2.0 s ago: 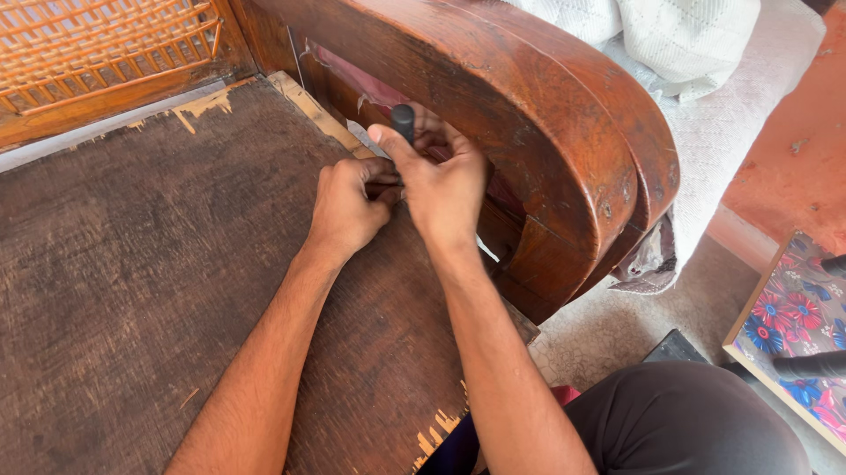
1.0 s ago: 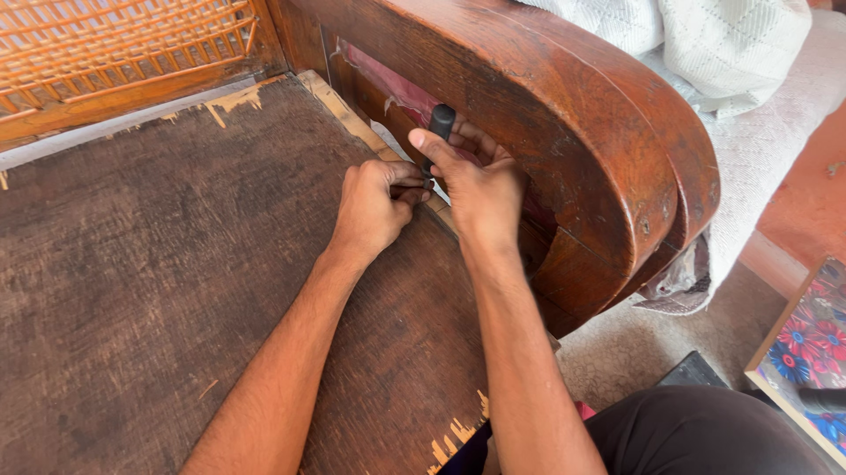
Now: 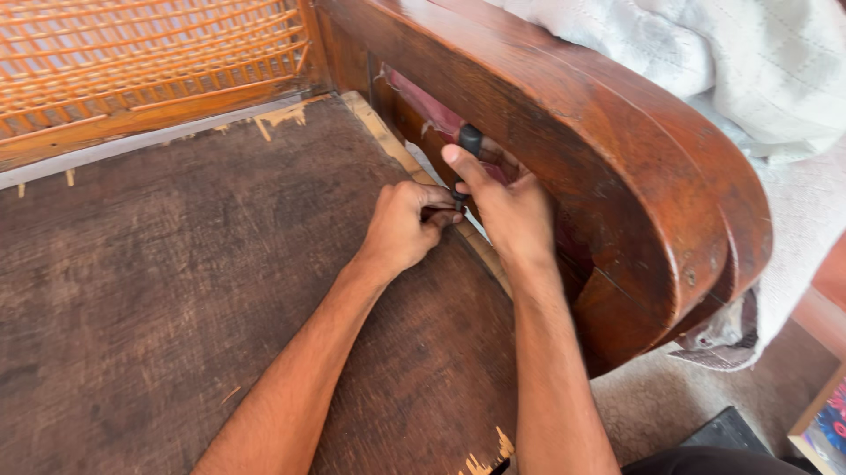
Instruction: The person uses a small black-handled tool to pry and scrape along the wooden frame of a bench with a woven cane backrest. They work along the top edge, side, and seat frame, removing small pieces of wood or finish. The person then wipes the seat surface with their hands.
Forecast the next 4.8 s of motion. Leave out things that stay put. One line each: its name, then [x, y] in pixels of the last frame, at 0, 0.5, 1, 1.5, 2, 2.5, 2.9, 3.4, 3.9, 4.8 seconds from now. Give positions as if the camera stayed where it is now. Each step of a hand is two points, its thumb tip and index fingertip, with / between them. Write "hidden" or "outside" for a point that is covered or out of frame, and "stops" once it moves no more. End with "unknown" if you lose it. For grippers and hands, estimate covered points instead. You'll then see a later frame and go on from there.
small black-handled screwdriver: [467, 156] [462, 160] [461, 157] [461, 156] [456, 155] [449, 164] [425, 162] [65, 64] [42, 93] [20, 104]
left hand: [444, 214]/[458, 206] [444, 215]/[458, 205] [439, 213]/[455, 203] [439, 210]/[449, 205] [435, 211]/[448, 204] [439, 212]/[450, 204] [408, 219]/[421, 209] [99, 133]/[86, 121] [82, 158]/[74, 150] [81, 165]/[74, 154]
right hand: [451, 154]/[462, 149] [449, 162]/[466, 140] [463, 163]/[471, 145] [447, 158]/[461, 143] [441, 166]/[464, 154] [440, 173]/[449, 134] [406, 161]/[423, 147] [41, 46]/[49, 43] [31, 88]/[31, 70] [20, 109]/outside

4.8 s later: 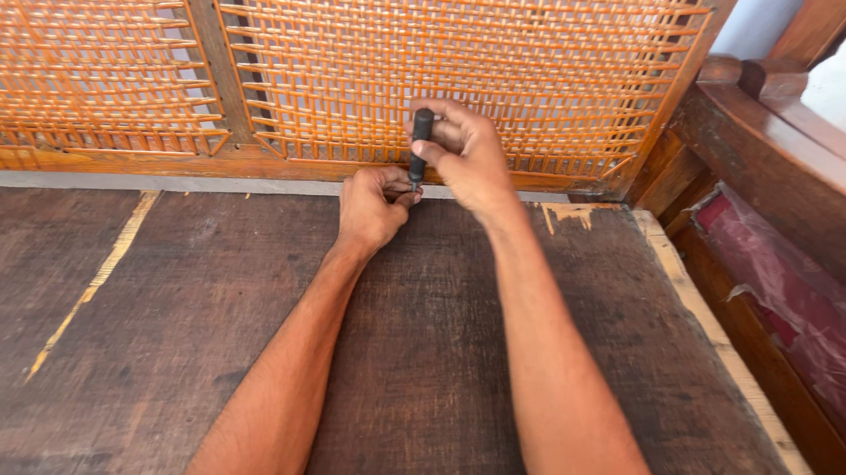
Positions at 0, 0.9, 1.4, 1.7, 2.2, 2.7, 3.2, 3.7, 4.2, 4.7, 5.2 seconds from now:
right hand: [417, 150]/[416, 109] [412, 176]/[419, 154] [405, 176]/[422, 165] [411, 174]/[424, 139] [404, 172]/[420, 154] [411, 166]/[418, 145] [402, 170]/[410, 149] [406, 176]/[416, 154] [407, 171]/[415, 144] [399, 164]/[421, 153] [406, 153]/[411, 125]

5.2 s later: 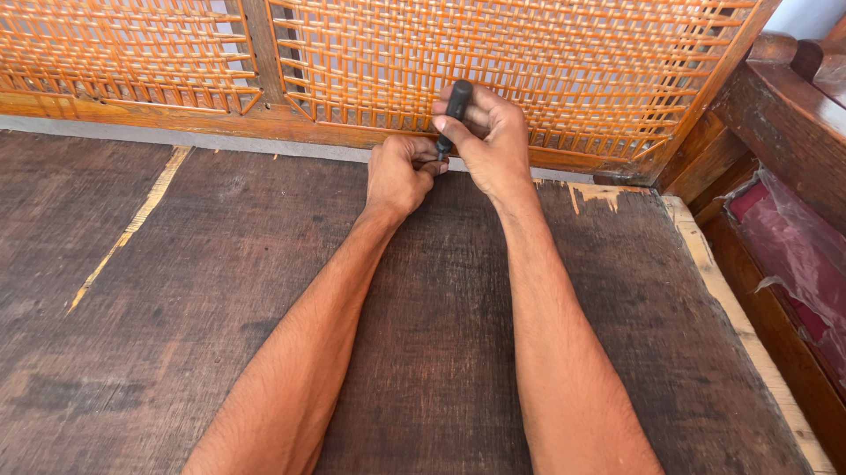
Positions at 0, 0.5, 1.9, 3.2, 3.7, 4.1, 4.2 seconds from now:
small black-handled screwdriver: [453, 115] [446, 113] [281, 161] [260, 157] [250, 178] [257, 169] [259, 168]
left hand: [440, 163]/[442, 157] [436, 165]/[441, 159] [272, 222]/[282, 206] [276, 227]/[273, 213] stops
right hand: [438, 119]/[445, 89] [428, 125]/[437, 98] [266, 166]/[275, 149] [235, 185]/[256, 158] [241, 198]/[241, 161] [240, 193]/[264, 174] [238, 193]/[261, 174]

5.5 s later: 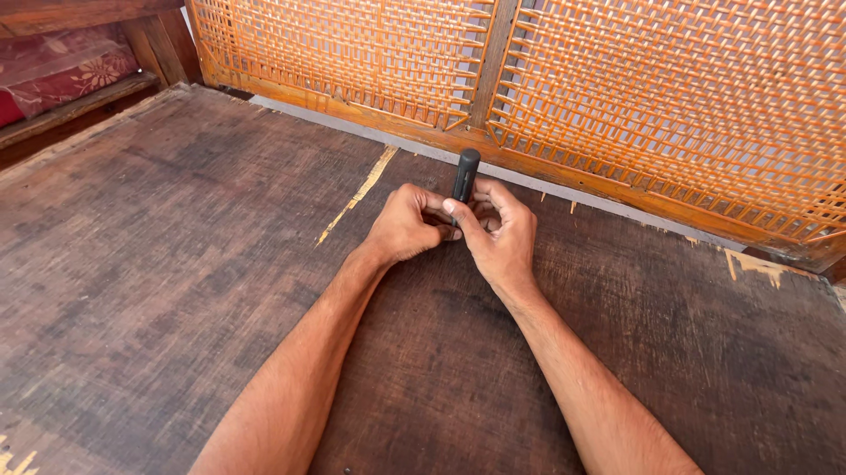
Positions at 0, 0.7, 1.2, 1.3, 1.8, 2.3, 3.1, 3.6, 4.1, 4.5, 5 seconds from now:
right hand: [451, 204]/[460, 186] [446, 206]/[452, 199] [460, 196]/[469, 160] [466, 192]/[472, 154] [447, 200]/[481, 166] [461, 204]/[473, 168] [463, 199]/[471, 167] [454, 200]/[468, 168] [456, 200]/[466, 175] [453, 200]/[472, 167] [457, 200]/[472, 174]

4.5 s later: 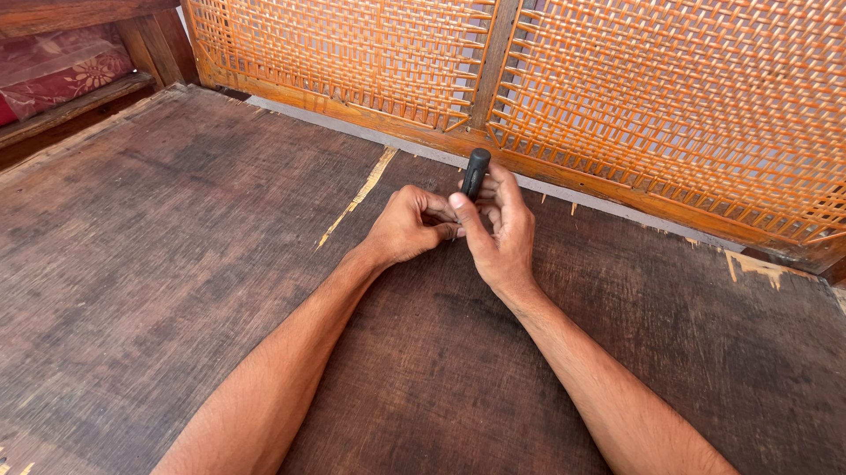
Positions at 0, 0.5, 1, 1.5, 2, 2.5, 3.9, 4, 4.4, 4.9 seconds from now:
small black-handled screwdriver: [471, 182] [466, 181] [456, 225] [435, 270] [434, 261] [431, 264] [426, 261] [428, 258] [429, 262] [433, 266]
left hand: [458, 230]/[462, 224] [455, 230]/[458, 225] [431, 275]/[429, 272] [412, 307]/[418, 299] [414, 306]/[422, 297] [418, 307]/[423, 300] [406, 311]/[420, 302] stops
right hand: [457, 199]/[476, 166] [461, 199]/[476, 173] [452, 243]/[449, 227] [427, 283]/[426, 263] [427, 289]/[431, 259] [426, 289]/[429, 248] [423, 290]/[425, 252] [423, 291]/[431, 259] [427, 290]/[431, 248] [419, 291]/[432, 258]

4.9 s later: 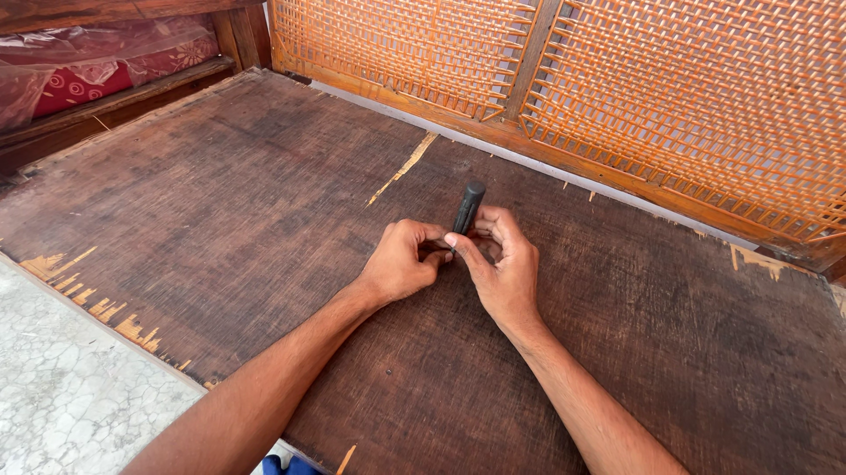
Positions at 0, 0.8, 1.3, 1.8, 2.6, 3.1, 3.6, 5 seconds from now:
small black-handled screwdriver: [465, 216] [458, 213] [464, 214] [432, 286] [415, 316] [411, 332] [406, 328] [656, 331]
left hand: [439, 256]/[453, 247] [444, 254]/[453, 245] [440, 255]/[451, 247] [409, 343]/[418, 335] [393, 373]/[403, 361] [393, 380]/[399, 376] [389, 383]/[403, 368] [582, 384]/[581, 380]
right hand: [453, 235]/[465, 211] [450, 234]/[461, 207] [449, 235]/[464, 215] [422, 319]/[423, 287] [403, 355]/[405, 316] [391, 367]/[408, 335] [392, 358]/[401, 302] [635, 358]/[637, 322]

